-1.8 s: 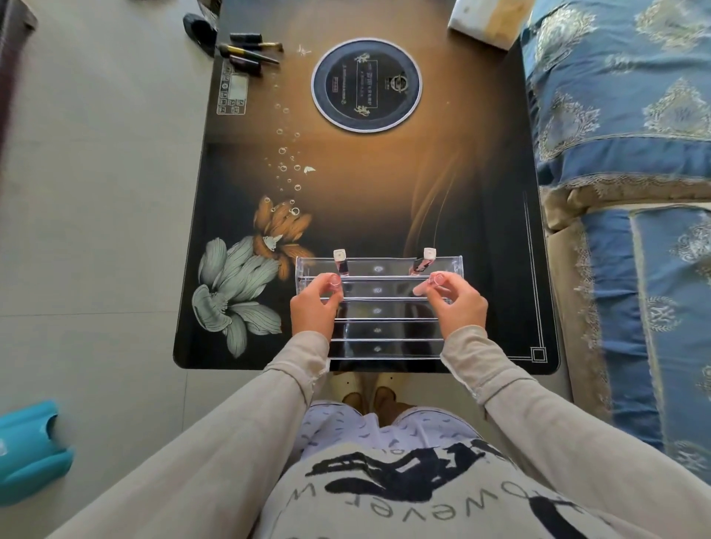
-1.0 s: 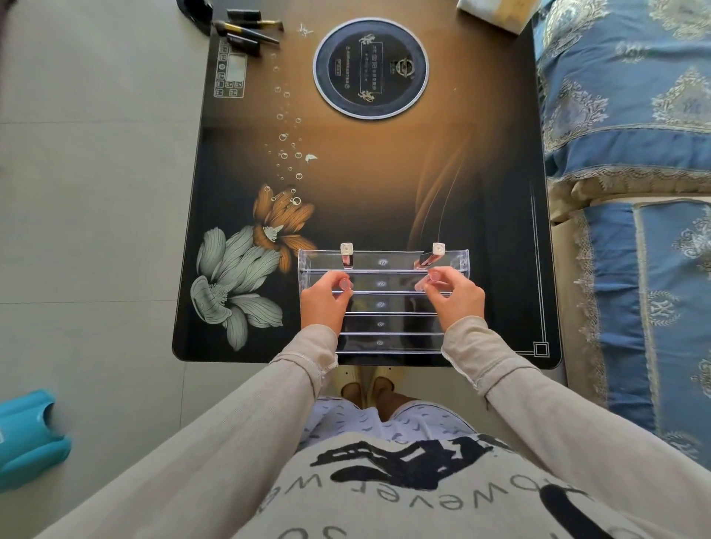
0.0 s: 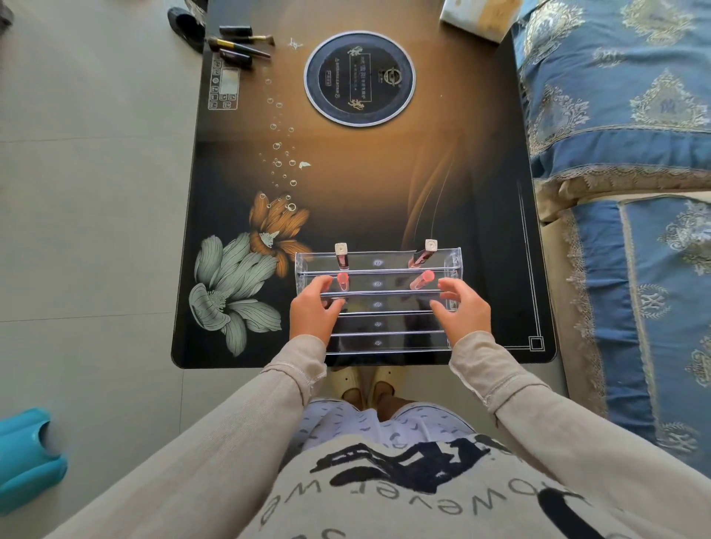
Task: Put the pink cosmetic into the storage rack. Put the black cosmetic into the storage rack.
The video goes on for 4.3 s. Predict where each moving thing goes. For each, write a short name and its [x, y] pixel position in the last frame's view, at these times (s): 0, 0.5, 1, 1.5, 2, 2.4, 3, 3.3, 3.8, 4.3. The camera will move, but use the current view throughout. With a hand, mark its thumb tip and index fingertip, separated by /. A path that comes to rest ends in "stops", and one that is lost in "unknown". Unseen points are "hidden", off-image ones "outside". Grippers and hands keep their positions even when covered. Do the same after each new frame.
left hand: [342, 298]/[333, 278] [286, 418]/[289, 418] [277, 445]/[281, 438] outside outside outside outside outside outside outside
right hand: [429, 300]/[436, 281] [469, 424]/[466, 420] [449, 395]/[450, 394] [365, 400]/[365, 410] [300, 427]/[301, 431] [251, 436]/[253, 437] [90, 373]/[100, 374] [49, 332]/[59, 337] [50, 322]/[59, 324] [78, 225]/[74, 231]

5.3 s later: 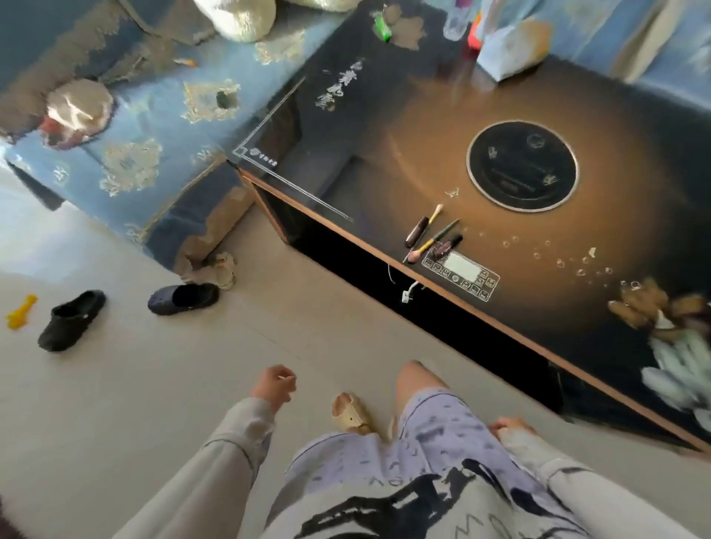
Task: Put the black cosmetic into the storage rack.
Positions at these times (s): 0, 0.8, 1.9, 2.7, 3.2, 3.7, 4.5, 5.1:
black lipstick tube: [417, 231] [417, 231] [375, 243] [397, 254] [486, 345] [547, 400] outside outside
black lipstick tube: [447, 247] [447, 247] [467, 290] [450, 420] [449, 528] outside outside outside
left hand: [283, 384]/[293, 384] [384, 250]/[381, 247] [380, 243]/[373, 242] [401, 255]/[396, 256] [492, 346]/[485, 339] [541, 401]/[533, 388] outside outside
right hand: [495, 435]/[492, 442] [468, 276]/[467, 270] [462, 276]/[467, 284] [445, 412]/[444, 424] [446, 522]/[441, 523] outside outside outside

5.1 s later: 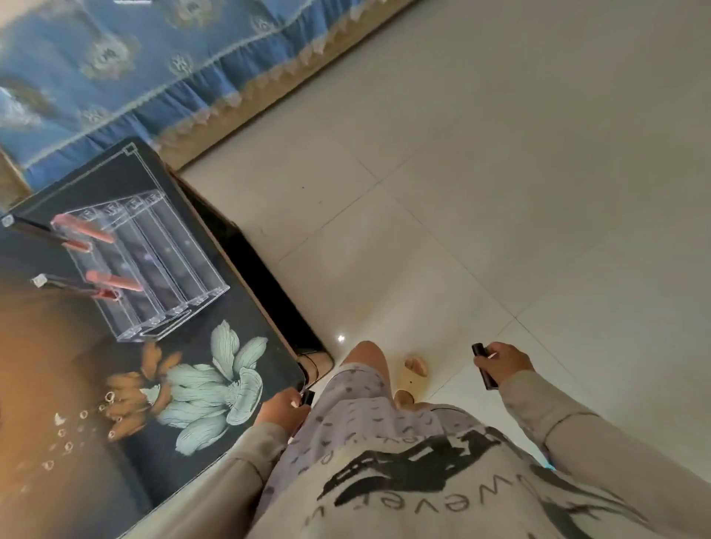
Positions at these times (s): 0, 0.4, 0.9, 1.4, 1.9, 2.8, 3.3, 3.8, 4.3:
black lipstick tube: [307, 398] [296, 345] [235, 243] [260, 260] [301, 250] [235, 243] [127, 274] [130, 270] [135, 270]
black lipstick tube: [484, 366] [444, 286] [381, 190] [291, 109] [233, 124] [184, 134] [90, 194] [88, 215] [96, 217]
left hand: [304, 406]/[301, 407] [297, 350]/[292, 355] [232, 237]/[228, 244] [253, 255]/[255, 266] [294, 248]/[300, 258] [227, 242]/[234, 251] [118, 269]/[125, 279] [128, 263]/[128, 274] [134, 262]/[134, 272]
right hand: [474, 356]/[481, 355] [434, 282]/[442, 282] [379, 194]/[387, 197] [288, 113]/[293, 115] [230, 129]/[234, 130] [183, 140]/[188, 142] [99, 196]/[98, 202] [95, 215]/[91, 223] [103, 216]/[99, 225]

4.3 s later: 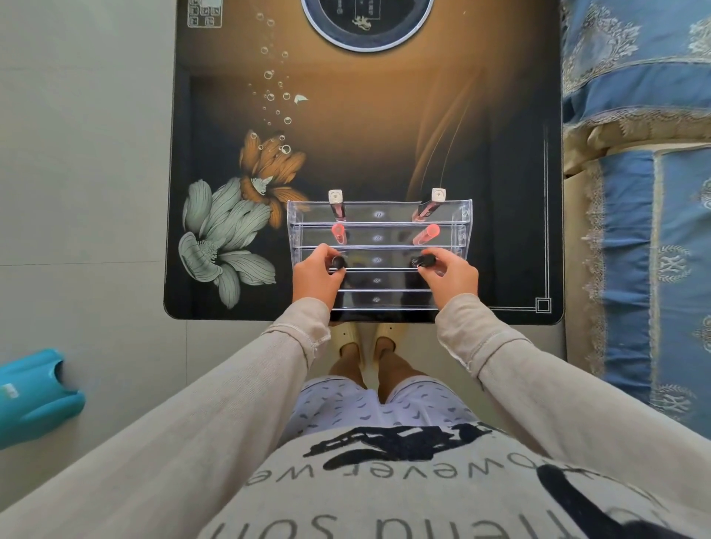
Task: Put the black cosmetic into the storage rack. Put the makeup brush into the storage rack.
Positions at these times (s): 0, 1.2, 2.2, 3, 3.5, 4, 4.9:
left hand: [343, 269]/[338, 260] [311, 321]/[315, 322] [323, 474]/[332, 470] outside outside [74, 524]/[88, 513] outside
right hand: [421, 268]/[422, 253] [445, 336]/[440, 333] [458, 359]/[457, 368] [303, 392]/[308, 402] [259, 404]/[266, 405] [125, 357]/[128, 364] [70, 282]/[69, 284]

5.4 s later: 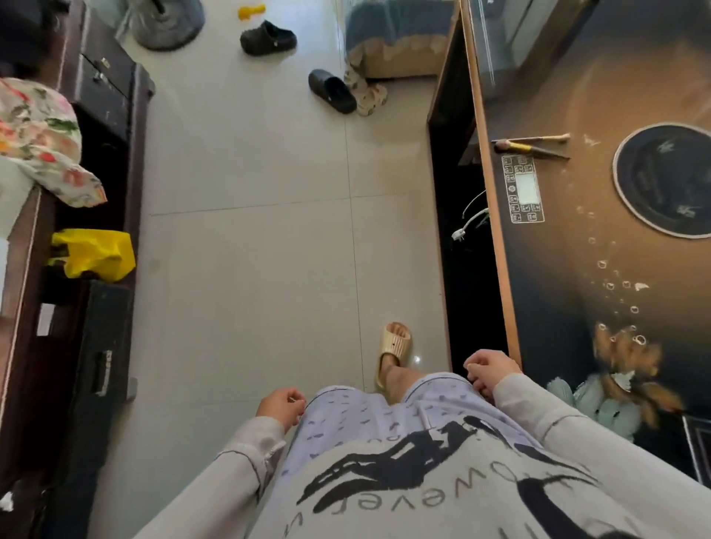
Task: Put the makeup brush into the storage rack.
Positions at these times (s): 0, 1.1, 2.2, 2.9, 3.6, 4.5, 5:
thin makeup brush with gold ferrule: [533, 139] [533, 139] [540, 140] [482, 109] [508, 139] [463, 341] [499, 513]
green-handled makeup brush: [532, 149] [532, 149] [540, 151] [510, 187] [395, 244] [313, 423] [316, 524]
left hand: [297, 404]/[305, 406] [377, 102]/[387, 99] [545, 138]/[540, 135] [498, 111]/[490, 117] [505, 134]/[500, 127] [468, 335]/[462, 331] [509, 510]/[499, 492]
right hand: [472, 366]/[464, 370] [454, 253]/[443, 254] [537, 148]/[536, 168] [498, 189]/[503, 191] [393, 237]/[386, 246] [312, 408]/[309, 416] [314, 513]/[312, 512]

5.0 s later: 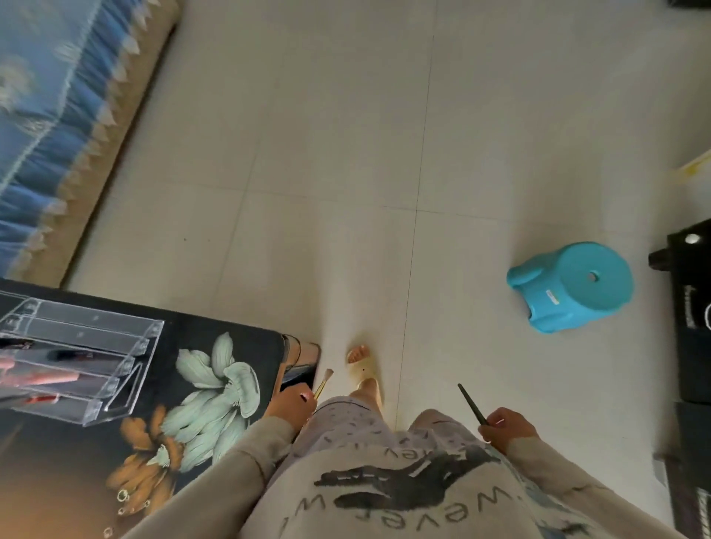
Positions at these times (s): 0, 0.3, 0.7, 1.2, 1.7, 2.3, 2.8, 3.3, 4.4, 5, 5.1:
thin makeup brush with gold ferrule: [317, 392] [309, 292] [305, 283] [303, 268] [192, 224] [135, 232] [162, 223] [136, 272] [48, 327] stops
green-handled makeup brush: [481, 419] [471, 332] [424, 201] [361, 147] [262, 116] [116, 107] [51, 160] [34, 202] [3, 216] outside [3, 262]
left hand: [308, 398]/[311, 408] [301, 302]/[305, 312] [300, 295]/[303, 305] [311, 289]/[314, 279] [198, 238]/[208, 241] [162, 247]/[151, 232] [186, 228]/[172, 218] [150, 272]/[149, 267] [56, 320]/[55, 332] [57, 309]/[48, 336] [60, 307]/[56, 330]
right hand: [482, 431]/[485, 431] [470, 346]/[476, 350] [430, 222]/[432, 222] [373, 168]/[373, 165] [284, 137]/[291, 137] [155, 127]/[153, 123] [87, 171]/[78, 168] [68, 207]/[64, 208] [39, 212]/[33, 213] [31, 250]/[34, 252] [32, 261]/[36, 265]

